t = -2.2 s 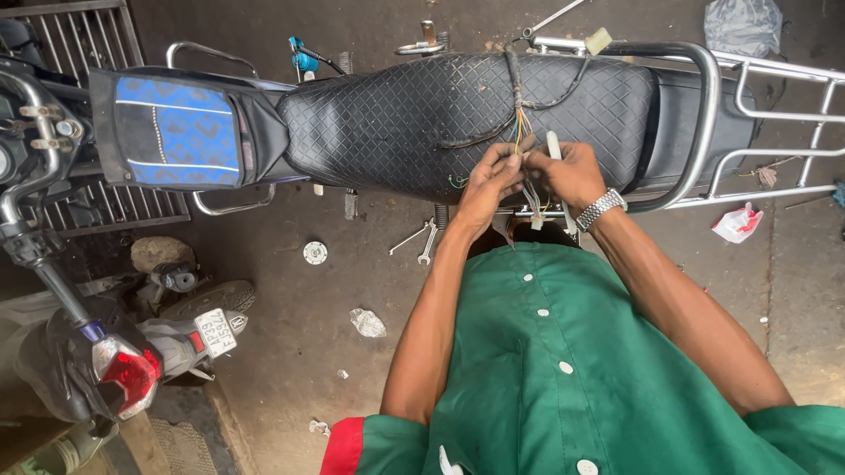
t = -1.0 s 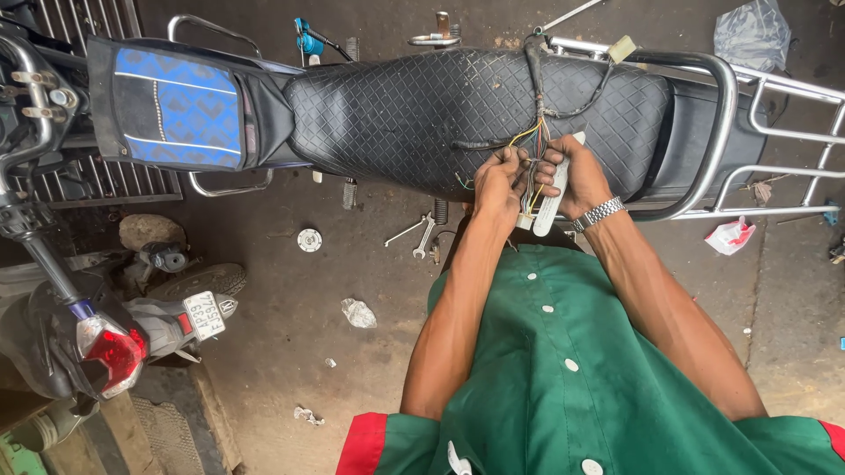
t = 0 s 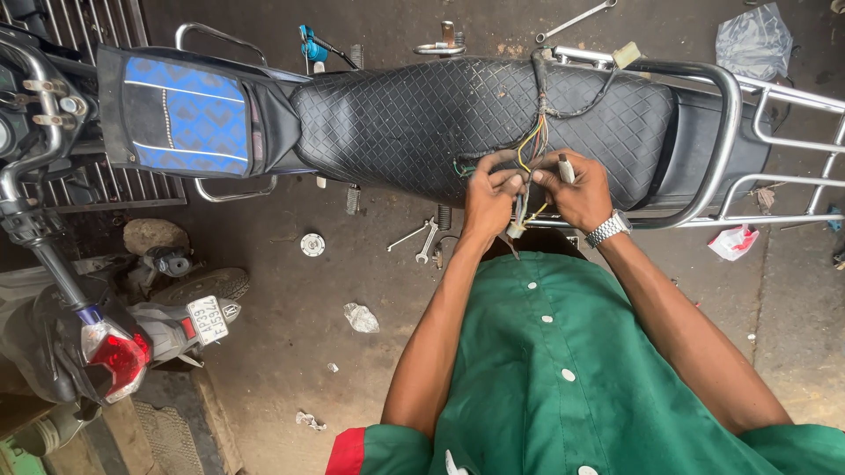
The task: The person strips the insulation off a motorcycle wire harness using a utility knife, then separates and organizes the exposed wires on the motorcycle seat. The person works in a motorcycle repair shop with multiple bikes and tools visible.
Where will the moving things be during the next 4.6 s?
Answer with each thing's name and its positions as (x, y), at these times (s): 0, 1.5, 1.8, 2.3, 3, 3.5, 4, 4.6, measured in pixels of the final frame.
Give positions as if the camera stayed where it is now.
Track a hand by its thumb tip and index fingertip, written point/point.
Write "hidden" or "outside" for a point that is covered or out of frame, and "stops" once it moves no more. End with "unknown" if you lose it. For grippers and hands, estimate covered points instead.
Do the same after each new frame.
white utility knife: (566, 172) (571, 143) (568, 142) (569, 147) (575, 141) (565, 157) (573, 204) (618, 231)
black wire harness with colored wires: (543, 121) (542, 94) (544, 89) (545, 87) (549, 93) (546, 97) (556, 108) (576, 105)
left hand: (521, 178)/(516, 157) (560, 121)/(553, 139) (557, 119)/(551, 132) (555, 120)/(543, 127) (558, 125)/(546, 130) (547, 131)/(550, 127) (559, 138)/(557, 145) (575, 143)/(581, 151)
right hand: (535, 173)/(534, 167) (528, 128)/(542, 123) (526, 140)/(525, 126) (531, 150)/(526, 127) (557, 152)/(557, 130) (551, 167)/(549, 139) (561, 206)/(561, 184) (588, 219)/(600, 212)

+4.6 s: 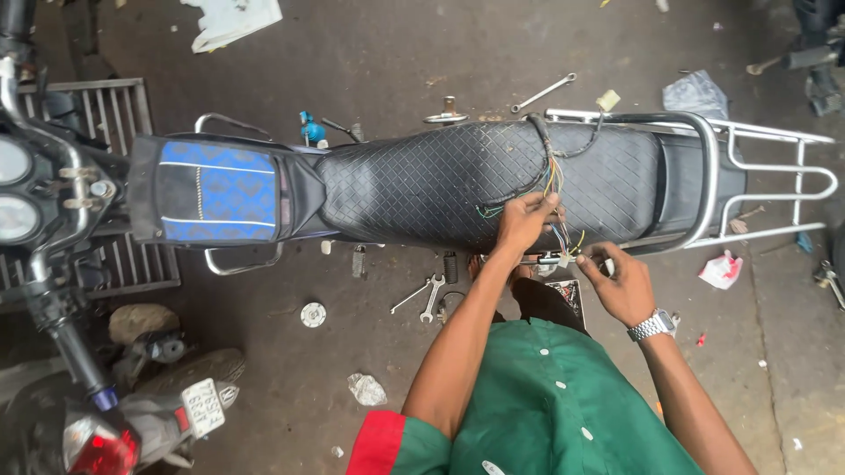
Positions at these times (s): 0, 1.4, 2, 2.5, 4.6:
white utility knife: (609, 267) (600, 236) (623, 256) (625, 178) (605, 183)
left hand: (556, 195)/(562, 201) (564, 198)/(569, 204) (567, 220)/(558, 204) (543, 246)/(542, 219) (524, 234)/(521, 226)
right hand: (580, 258)/(589, 251) (579, 221)/(576, 222) (635, 199)/(639, 195) (618, 187)/(667, 154) (783, 194)/(833, 178)

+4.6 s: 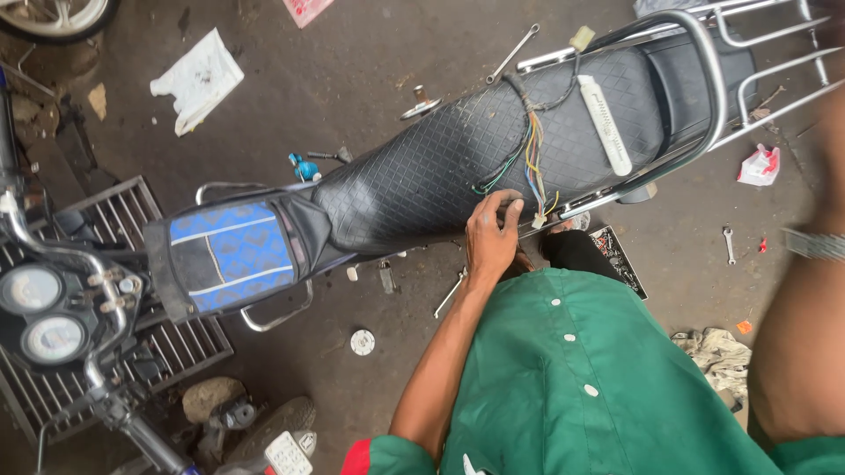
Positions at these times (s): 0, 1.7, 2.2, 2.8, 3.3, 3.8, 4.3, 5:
black wire harness with colored wires: (533, 123) hidden hidden (497, 116) (500, 115) (510, 142) stops
right hand: (779, 65)/(829, 28) (672, 94)/(684, 76) (664, 83)/(660, 104) (661, 72)/(671, 91) (667, 75)/(678, 97) (669, 75)/(679, 96) (655, 88)/(673, 101) (740, 236)/(706, 239)

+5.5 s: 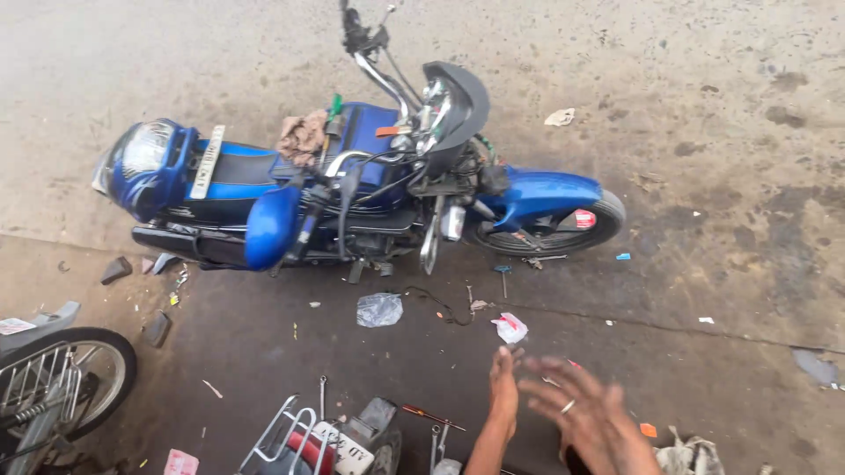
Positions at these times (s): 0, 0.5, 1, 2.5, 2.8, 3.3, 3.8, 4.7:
left hand: (506, 350)/(520, 344) (637, 258)/(633, 247) (532, 175)/(514, 168) (496, 215)/(479, 219) (509, 209)/(499, 208) (506, 206)/(493, 201) (507, 199)/(491, 192) outside
right hand: (599, 387)/(542, 367) (609, 321)/(597, 296) (625, 192)/(623, 205) (484, 199)/(483, 209) (495, 192)/(496, 199) (494, 188)/(497, 193) (531, 199)/(543, 205) (561, 327)/(563, 323)

